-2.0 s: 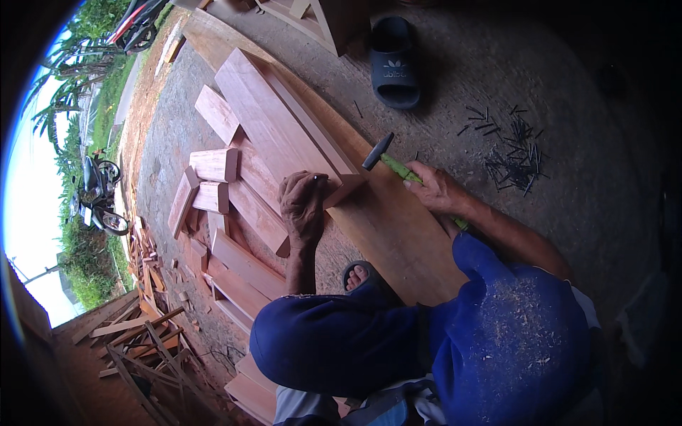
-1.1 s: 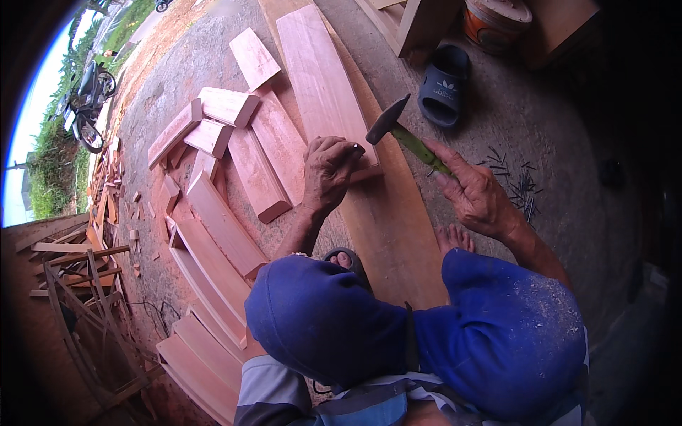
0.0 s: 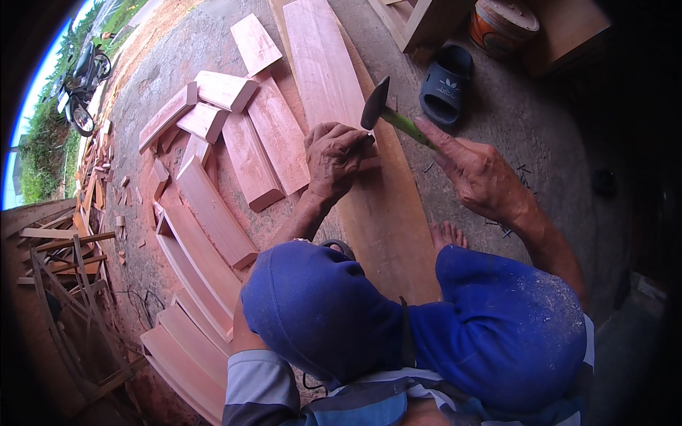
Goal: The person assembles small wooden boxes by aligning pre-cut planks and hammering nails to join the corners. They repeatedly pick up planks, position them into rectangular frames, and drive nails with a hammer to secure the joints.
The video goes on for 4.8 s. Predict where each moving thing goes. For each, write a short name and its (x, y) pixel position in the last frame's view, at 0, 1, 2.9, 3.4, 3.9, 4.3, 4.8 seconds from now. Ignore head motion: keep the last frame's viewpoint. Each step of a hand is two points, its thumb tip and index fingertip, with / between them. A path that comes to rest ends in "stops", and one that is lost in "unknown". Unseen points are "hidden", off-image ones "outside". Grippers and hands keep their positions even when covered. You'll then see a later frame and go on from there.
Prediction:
green-handled hammer: (401, 122) (402, 114) (394, 158) (409, 221) (422, 220) stops
small dark nail: (370, 136) (375, 137) hidden (362, 154) hidden hidden hidden
left hand: (365, 144)/(366, 139) (369, 146)/(370, 139) (372, 116)/(346, 86) (321, 119)/(324, 122) (316, 104)/(327, 111) (297, 117)/(285, 109) (355, 147)/(358, 136)
right hand: (442, 159)/(418, 116) (441, 152)/(417, 109) (434, 190)/(413, 157) (421, 242)/(413, 220) (505, 205)/(508, 196) (507, 182)/(506, 183) (508, 186)/(506, 179)

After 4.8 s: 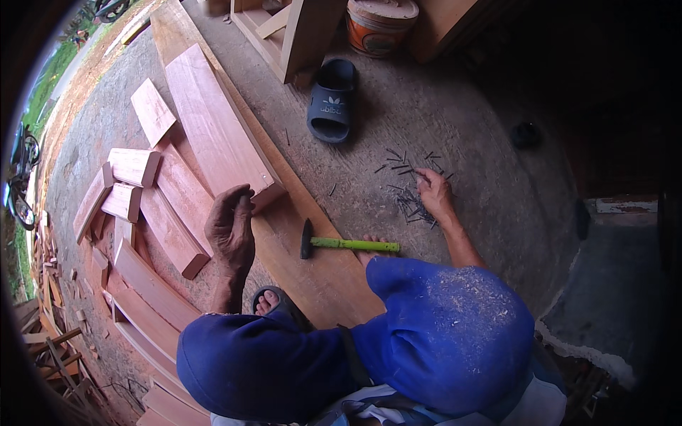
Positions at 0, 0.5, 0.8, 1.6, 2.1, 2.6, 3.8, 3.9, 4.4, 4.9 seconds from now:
green-handled hammer: (339, 244) (339, 244) (339, 244) (339, 244) (331, 241) (306, 227) (231, 193) (219, 187) (173, 117) (227, 199)
small dark nail: hidden hidden (418, 176) (290, 199) (234, 196) (228, 195) (235, 192) (238, 196) (238, 196) hidden
left hand: (246, 199)/(247, 187) (249, 200)/(251, 188) (261, 199)/(264, 188) (284, 207)/(286, 205) (230, 200)/(231, 197) (226, 203)/(228, 199) (230, 197)/(231, 189) (206, 176)/(212, 167) (221, 172)/(238, 180) (229, 162)/(245, 172)
right hand: (419, 179)/(416, 172) (415, 181)/(418, 180) (417, 180)/(420, 177) (293, 199)/(293, 204) (342, 247)/(339, 234) (323, 234)/(312, 216) (280, 200)/(246, 175) (275, 196)/(236, 165) (247, 190)/(190, 147) (283, 208)/(244, 183)

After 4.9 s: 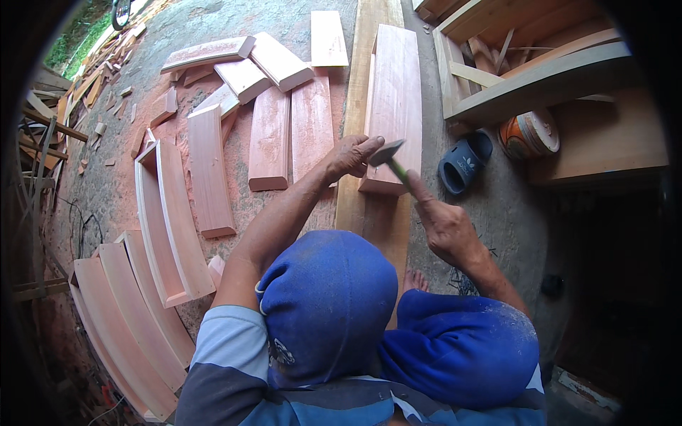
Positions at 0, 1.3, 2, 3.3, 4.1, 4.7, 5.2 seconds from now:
green-handled hammer: (397, 169) (442, 181) (444, 200) (433, 236) stops
rectangular wooden box frame: (393, 106) (393, 106) (384, 126) (393, 160) (383, 127) (383, 112) (383, 112)
left hand: (380, 138)/(375, 153) (381, 143)/(375, 157) (342, 146)/(350, 148) (370, 147)/(368, 134) (347, 130)/(344, 132) (345, 120)/(345, 125) (397, 172)/(414, 158)
right hand: (420, 208)/(416, 170) (432, 208)/(427, 173) (440, 226)/(452, 200) (410, 215)/(416, 197) (458, 270)/(461, 266) (470, 269)/(472, 267) (459, 259)/(460, 259)

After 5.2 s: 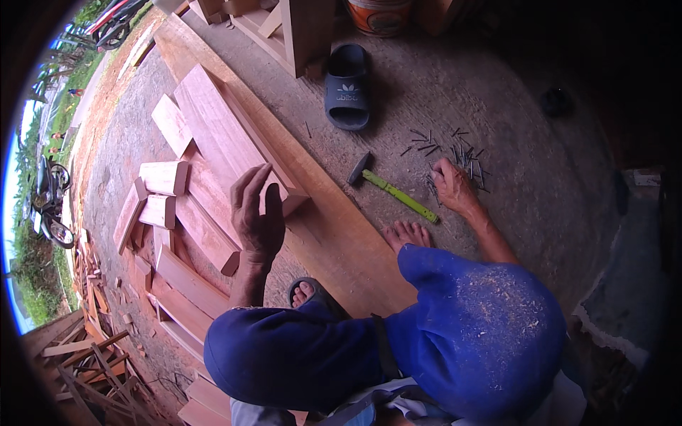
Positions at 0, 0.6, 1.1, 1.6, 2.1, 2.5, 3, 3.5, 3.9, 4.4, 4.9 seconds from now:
green-handled hammer: (387, 187) (370, 179) (381, 176) (294, 165) (289, 173) (270, 163) outside (307, 170) (305, 186) (339, 167) (370, 227)
small dark nail: (434, 171) (253, 192) (278, 180) (286, 172) (292, 176) (289, 178) (295, 173) hidden hidden hidden hidden
left hand: (272, 186)/(267, 165) (257, 196)/(258, 194) (277, 188)/(277, 183) (286, 186)/(283, 179) (288, 188)/(286, 181) (279, 186)/(277, 173) (269, 175)/(268, 157) (268, 174)/(268, 153) (269, 177)/(269, 158) (258, 175)/(230, 159) (243, 180)/(237, 168)
right hand: (434, 174)/(437, 172) (362, 196)/(358, 176) (389, 190)/(391, 178) (348, 191)/(314, 153) (354, 188)/(305, 165) (345, 179)/(291, 153) (373, 150)/(355, 54) (356, 192)/(321, 163) (362, 183)/(316, 163) (385, 195)/(359, 161) (423, 188)/(422, 182)

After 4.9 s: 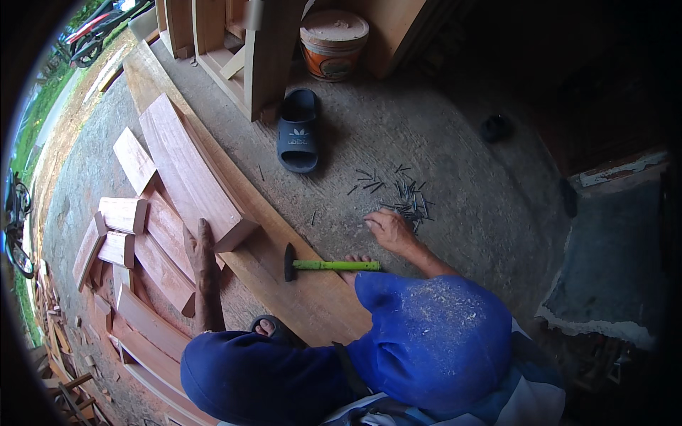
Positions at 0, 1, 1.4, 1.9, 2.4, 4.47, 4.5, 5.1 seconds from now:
green-handled hammer: (323, 265) (323, 265) (323, 265) (314, 261) (263, 233) (172, 222) (157, 203) (214, 245)
small dark nail: hidden (372, 174) (280, 241) (210, 230) (210, 228) hidden hidden hidden
left hand: (199, 222)/(193, 210) (239, 245)/(210, 229) (286, 257)/(277, 246) (211, 236)/(211, 229) (212, 235)/(211, 228) (198, 210)/(221, 223) stops
right hand: (368, 223)/(367, 218) (370, 176)/(367, 180) (284, 240)/(280, 223) (322, 267)/(320, 252) (291, 240)/(276, 224) (233, 218)/(185, 195) (226, 212)/(169, 181) (268, 237)/(224, 232)

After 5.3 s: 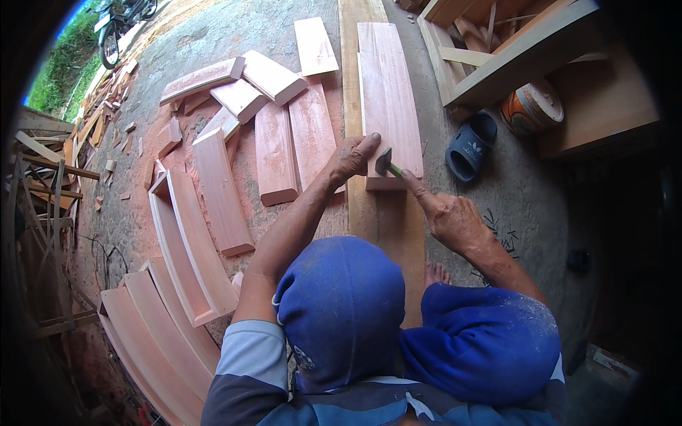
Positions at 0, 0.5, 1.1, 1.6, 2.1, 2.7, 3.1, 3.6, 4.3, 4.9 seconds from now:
green-handled hammer: (395, 170) (402, 241) (415, 243) (417, 225) (417, 229) (418, 234) (418, 238) (466, 223) (468, 235) (468, 235)
rectangular wooden box frame: (389, 103) (388, 100) (375, 126) (374, 139) (165, 230) (125, 380) stops
left hand: (377, 135)/(380, 156) (386, 116)/(384, 119) (384, 154)/(372, 129) (345, 133)/(342, 129) (141, 230)/(131, 221) (120, 397)/(115, 395) (93, 358)/(78, 357) (213, 201)/(205, 193) (352, 170)/(315, 149) (324, 193)/(300, 154)
right hand: (432, 205)/(410, 172) (414, 260)/(408, 236) (421, 257)/(417, 235) (420, 250)/(420, 231) (422, 245)/(420, 226) (423, 247)/(421, 229) (424, 243)/(422, 226) (465, 232)/(468, 217) (401, 219)/(395, 199) (396, 223)/(391, 201)

